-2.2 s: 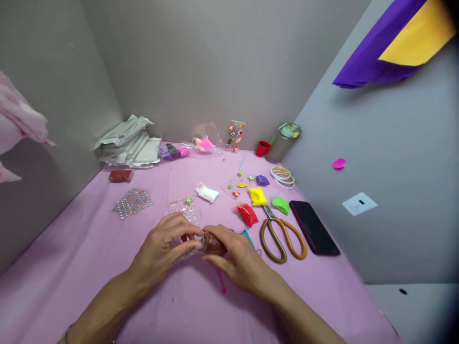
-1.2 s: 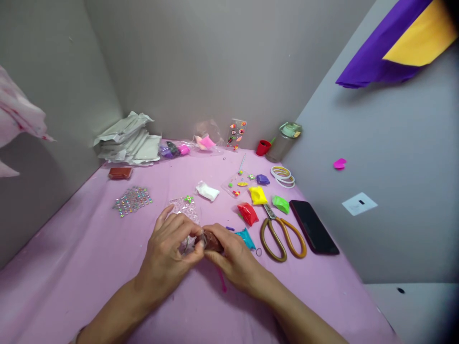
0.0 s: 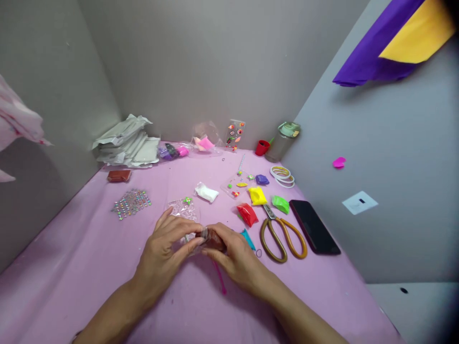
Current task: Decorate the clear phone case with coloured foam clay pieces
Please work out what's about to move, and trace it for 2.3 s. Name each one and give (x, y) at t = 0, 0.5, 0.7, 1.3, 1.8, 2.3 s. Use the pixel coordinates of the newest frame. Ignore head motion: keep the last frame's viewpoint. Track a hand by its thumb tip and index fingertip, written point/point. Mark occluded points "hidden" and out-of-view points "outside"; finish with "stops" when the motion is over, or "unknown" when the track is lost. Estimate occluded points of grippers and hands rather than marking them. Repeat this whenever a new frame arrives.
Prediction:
brown foam clay packet: (211, 240) (206, 242) (211, 240) (213, 240) (213, 246) (203, 274)
small brown clay piece: hidden hidden hidden hidden (195, 245) (186, 223)
left hand: (198, 236)/(204, 233) (193, 233)/(196, 237) (197, 235)/(201, 234) (196, 240)/(198, 235) (196, 237)/(198, 244) (185, 219)/(188, 219)
right hand: (204, 252)/(202, 245) (201, 254)/(199, 249) (203, 250)/(201, 243) (204, 255)/(200, 247) (201, 261)/(200, 254) (195, 299)/(195, 275)

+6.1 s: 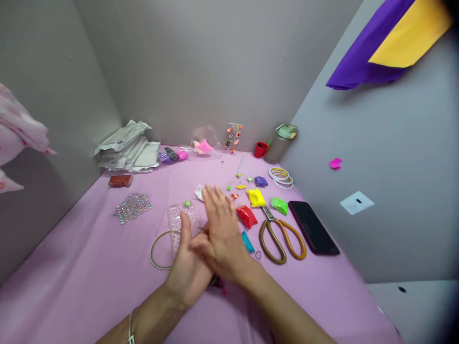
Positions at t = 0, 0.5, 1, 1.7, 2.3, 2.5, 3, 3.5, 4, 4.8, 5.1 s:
small brown clay piece: hidden (213, 218) (199, 213) (207, 221) (206, 221) (206, 222) (206, 227) (207, 220) (207, 223) (207, 223) (209, 219)
left hand: (184, 211)/(224, 204) (195, 207)/(220, 205) (207, 212)/(210, 199) (207, 212)/(212, 218) (209, 213)/(209, 218) (209, 213)/(206, 218) (206, 209)/(214, 213) (209, 214)/(209, 215) (207, 212)/(207, 219) (210, 214)/(214, 216) (207, 213)/(207, 206)
right hand: (174, 258)/(196, 199) (243, 200)/(229, 184) (205, 227)/(205, 227) (210, 219)/(201, 232) (208, 225)/(205, 227) (207, 224)/(204, 231) (207, 225)/(205, 232) (207, 226)/(207, 230) (204, 234)/(210, 233) (208, 225)/(206, 234) (210, 223)/(208, 229)

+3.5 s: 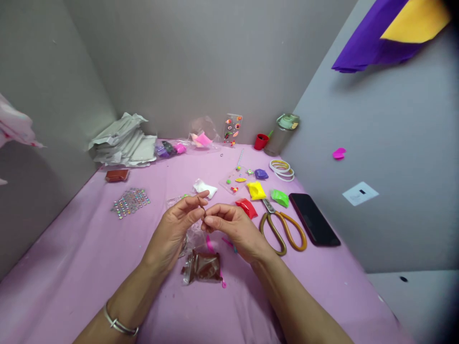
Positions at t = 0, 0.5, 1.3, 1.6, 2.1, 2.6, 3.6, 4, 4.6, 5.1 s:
left hand: (206, 207)/(206, 207) (204, 204)/(203, 211) (207, 206)/(212, 208) (204, 205)/(204, 198) (196, 202)/(194, 198) (201, 209)/(203, 202) (204, 211)/(204, 201) (200, 211)/(202, 207) (195, 210)/(195, 211) (195, 209)/(196, 212)
right hand: (204, 219)/(204, 222) (201, 227)/(208, 225) (205, 217)/(204, 227) (206, 215)/(205, 221) (207, 216)/(206, 212) (207, 218)/(206, 213) (204, 221)/(202, 218) (210, 212)/(209, 215) (209, 211)/(209, 213) (211, 209)/(210, 210)

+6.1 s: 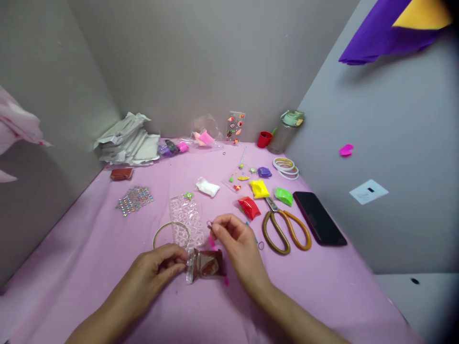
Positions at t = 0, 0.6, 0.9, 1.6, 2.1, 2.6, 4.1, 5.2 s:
brown foam clay packet: (207, 265) (209, 273) (207, 279) (210, 282) stops
small brown clay piece: (209, 225) (209, 239) (208, 239) (194, 225) (205, 213) (202, 216) stops
left hand: (187, 263)/(187, 269) (193, 265)/(191, 252) (196, 272)/(189, 263) (186, 273)/(199, 264) (202, 217)/(206, 216) (197, 217)/(200, 223) (202, 219)/(203, 220) (199, 220)/(197, 236)
right hand: (210, 224)/(213, 231) (211, 237)/(212, 246) (210, 238)/(210, 247) (198, 226)/(198, 223) (206, 212)/(209, 214) (203, 215)/(204, 215) (204, 220)/(206, 217) (203, 220)/(204, 223)

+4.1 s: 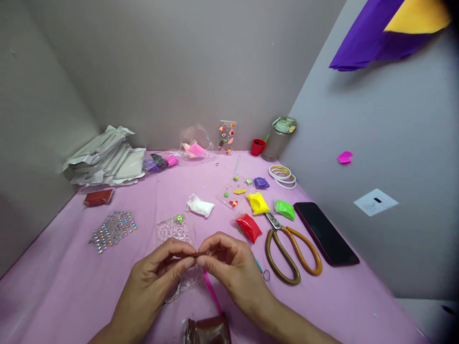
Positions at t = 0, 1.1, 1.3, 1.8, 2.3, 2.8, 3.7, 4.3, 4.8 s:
left hand: (194, 257)/(196, 257) (190, 258)/(189, 281) (192, 258)/(189, 281) (192, 261)/(197, 258) (190, 264)/(197, 265) (191, 260)/(195, 269) (189, 264)/(197, 262) (189, 262)/(199, 258) (189, 265)/(199, 262)
right hand: (196, 260)/(199, 255) (195, 260)/(197, 264) (195, 265)/(195, 259) (196, 262)/(198, 253) (197, 259)/(198, 264) (198, 258)/(199, 267) (195, 260)/(197, 272) (195, 262)/(194, 264) (194, 261)/(195, 267)

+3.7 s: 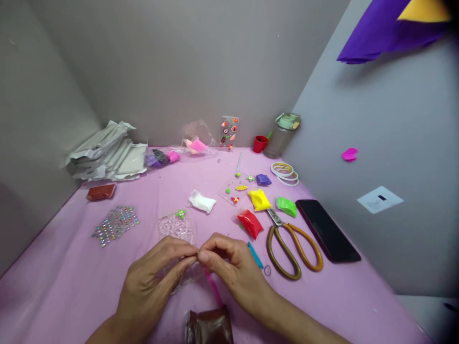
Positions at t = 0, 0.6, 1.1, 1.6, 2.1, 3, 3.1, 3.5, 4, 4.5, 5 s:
left hand: (191, 258)/(199, 255) (191, 256)/(201, 252) (191, 258)/(201, 256) (188, 256)/(198, 254) (188, 256)/(197, 251) (190, 256)/(198, 253) (190, 255)/(198, 254) (190, 255)/(198, 255) (191, 254)/(195, 257) (191, 251)/(193, 252) (188, 249)/(190, 250)
right hand: (197, 254)/(199, 265) (197, 256)/(196, 257) (196, 255)/(197, 260) (196, 257)/(198, 261) (196, 258)/(197, 258) (198, 255)/(193, 256) (197, 256)/(193, 257) (196, 258)/(197, 261) (195, 255)/(198, 265) (192, 261)/(195, 263) (191, 266)/(195, 269)

